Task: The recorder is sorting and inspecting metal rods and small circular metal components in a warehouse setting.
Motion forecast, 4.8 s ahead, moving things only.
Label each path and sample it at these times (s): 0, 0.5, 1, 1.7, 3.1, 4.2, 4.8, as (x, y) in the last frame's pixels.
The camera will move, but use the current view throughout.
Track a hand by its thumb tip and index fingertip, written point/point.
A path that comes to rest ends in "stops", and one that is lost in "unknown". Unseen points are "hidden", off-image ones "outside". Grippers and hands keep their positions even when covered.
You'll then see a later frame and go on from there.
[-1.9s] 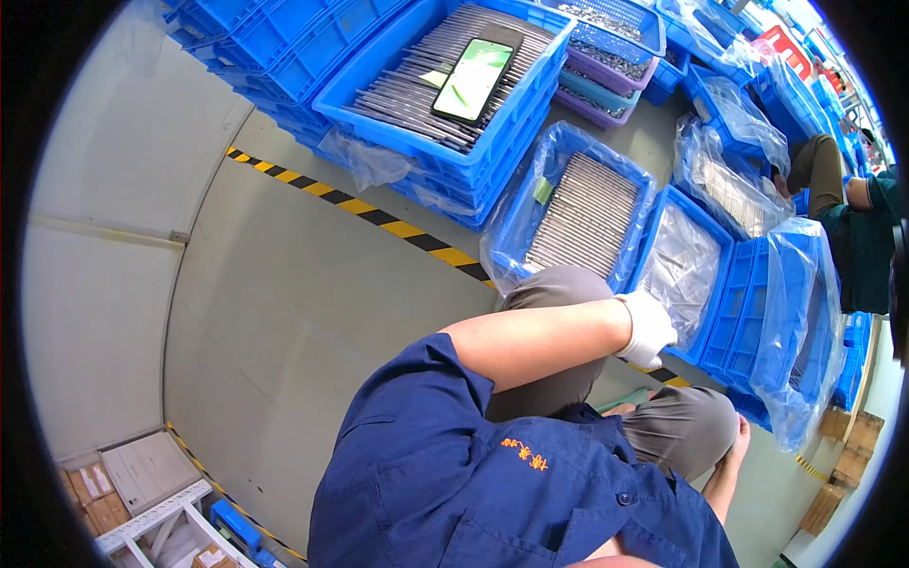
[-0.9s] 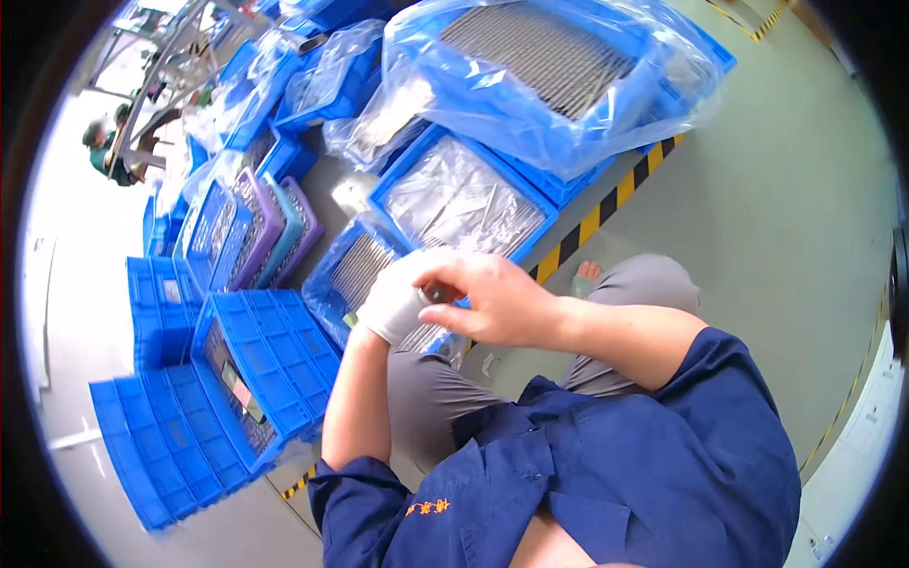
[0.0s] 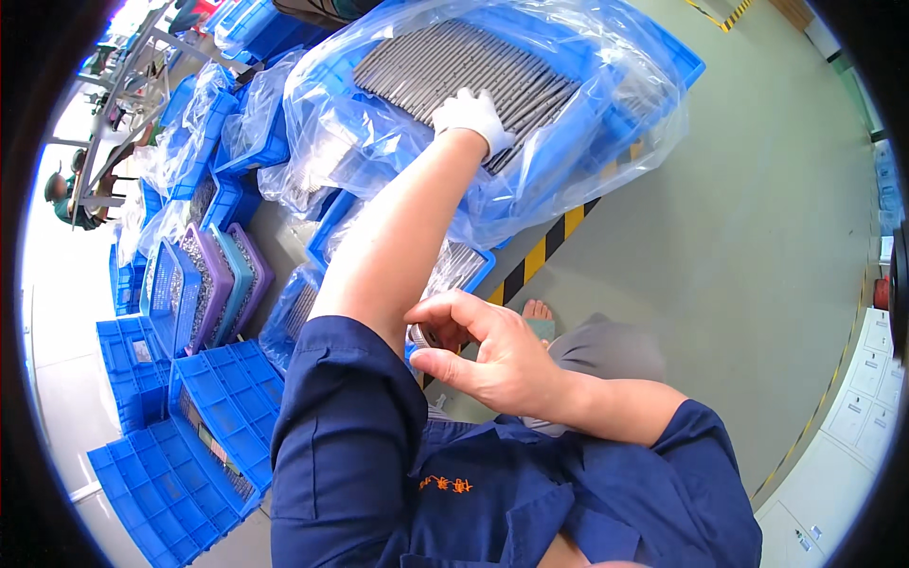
bundle of metal rods: hidden (498, 122) (502, 113) (507, 106) (409, 495) (287, 421) (285, 429)
small metal ring gauge: (425, 337) (425, 334) (435, 320) (451, 303) hidden hidden (298, 409)
left hand: (515, 131)/(480, 94) (496, 125)/(480, 109) (503, 120)/(484, 111) (500, 108)/(490, 109) (449, 527)/(457, 506) (309, 439)/(314, 431) (305, 441)/(309, 430)
right hand: (418, 361)/(413, 321) (419, 359)/(413, 318) (429, 344)/(420, 306) (443, 326)/(435, 291) (394, 502)/(404, 495) (272, 420)/(274, 401) (290, 428)/(272, 393)

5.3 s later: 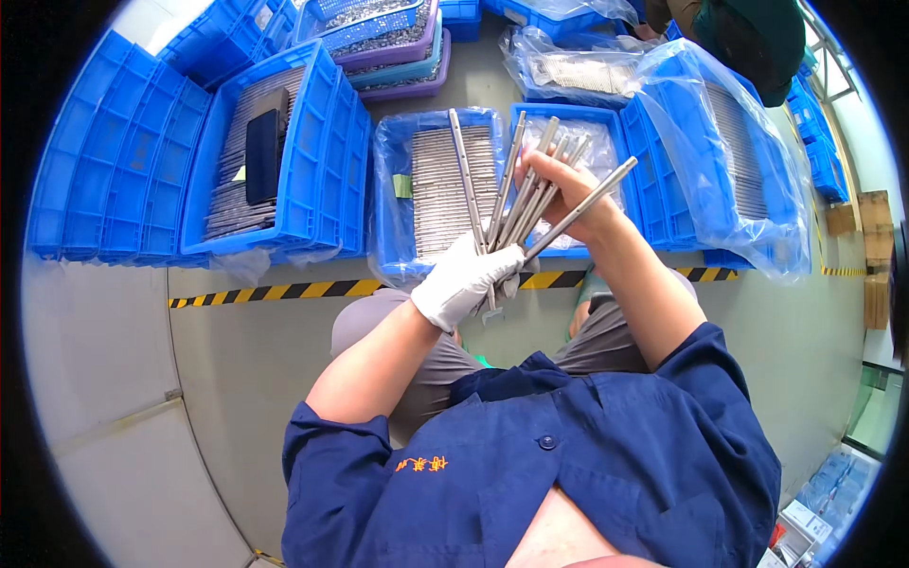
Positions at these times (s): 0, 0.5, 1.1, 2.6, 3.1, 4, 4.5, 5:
bundle of metal rods: (511, 216) (527, 217) (534, 237) (503, 267) (565, 371) (567, 263) (483, 172) (487, 170)
small metal ring gauge: hidden hidden hidden hidden (544, 311) hidden hidden (606, 117)
left hand: (523, 258)/(530, 248) (525, 269)/(535, 224) (539, 299)/(559, 279) (534, 281)/(533, 266) (585, 407)/(584, 385) (575, 325)/(575, 320) (490, 211)/(498, 221) (497, 216)/(499, 234)
right hand: (533, 151)/(524, 159) (561, 137)/(545, 158) (558, 140)/(530, 149) (584, 261)/(583, 237) (504, 290)/(495, 331) (575, 186)/(561, 215) (547, 211)/(517, 201) (613, 121)/(592, 96)

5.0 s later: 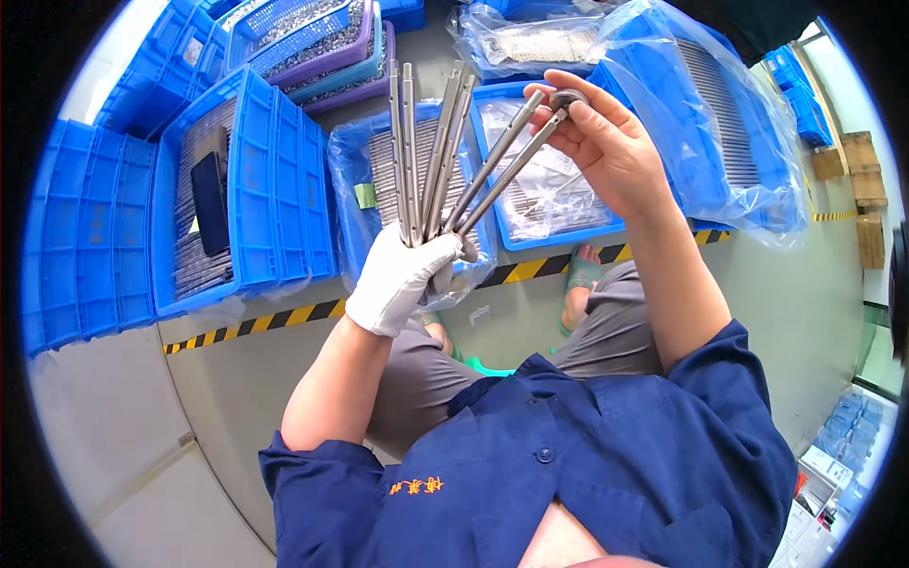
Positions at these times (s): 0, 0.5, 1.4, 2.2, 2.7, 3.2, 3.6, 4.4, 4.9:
bundle of metal rods: (438, 185) (446, 196) (457, 207) (460, 205) (446, 206) (483, 240) (481, 246) (480, 250) (511, 275)
small metal ring gauge: (568, 99) (557, 121) (578, 157) (577, 160) (591, 137) (568, 155) (589, 137) (584, 158) (558, 143)
left hand: (456, 237)/(463, 254) (471, 244)/(478, 262) (458, 269)/(458, 268) (459, 271)/(461, 269) (445, 249)/(451, 234) (475, 284)/(478, 262) (476, 287)/(485, 272) (477, 287)/(481, 284) (491, 320)/(492, 311)
right hand: (577, 104)/(549, 77) (558, 123)/(551, 91) (577, 179)/(554, 141) (581, 179)/(565, 144) (589, 153)/(567, 126) (570, 175)/(545, 142) (602, 149)/(569, 116) (584, 181)/(560, 143) (570, 147)/(540, 131)

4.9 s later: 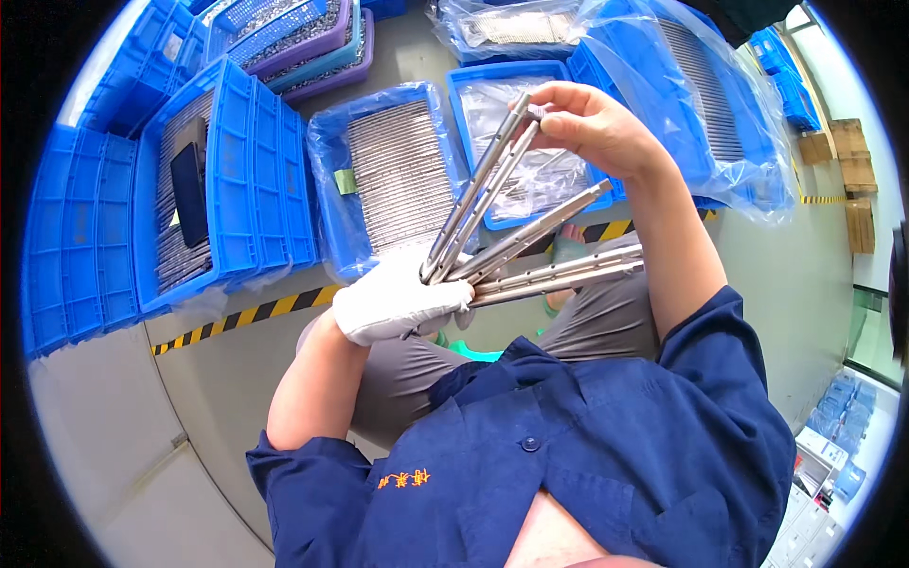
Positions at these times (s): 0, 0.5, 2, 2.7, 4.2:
bundle of metal rods: (490, 248) (494, 256) (464, 267) (510, 149) (431, 172)
small metal ring gauge: (535, 112) (535, 142) hidden hidden (547, 84)
left hand: (471, 295)/(471, 287) (479, 303)/(478, 298) (480, 267)/(479, 278) (454, 179)/(496, 195) (442, 219)/(450, 236)
right hand: (547, 115)/(517, 102) (544, 156)/(514, 130) (459, 237)/(438, 225) (464, 158)/(462, 164) (545, 88)/(525, 65)

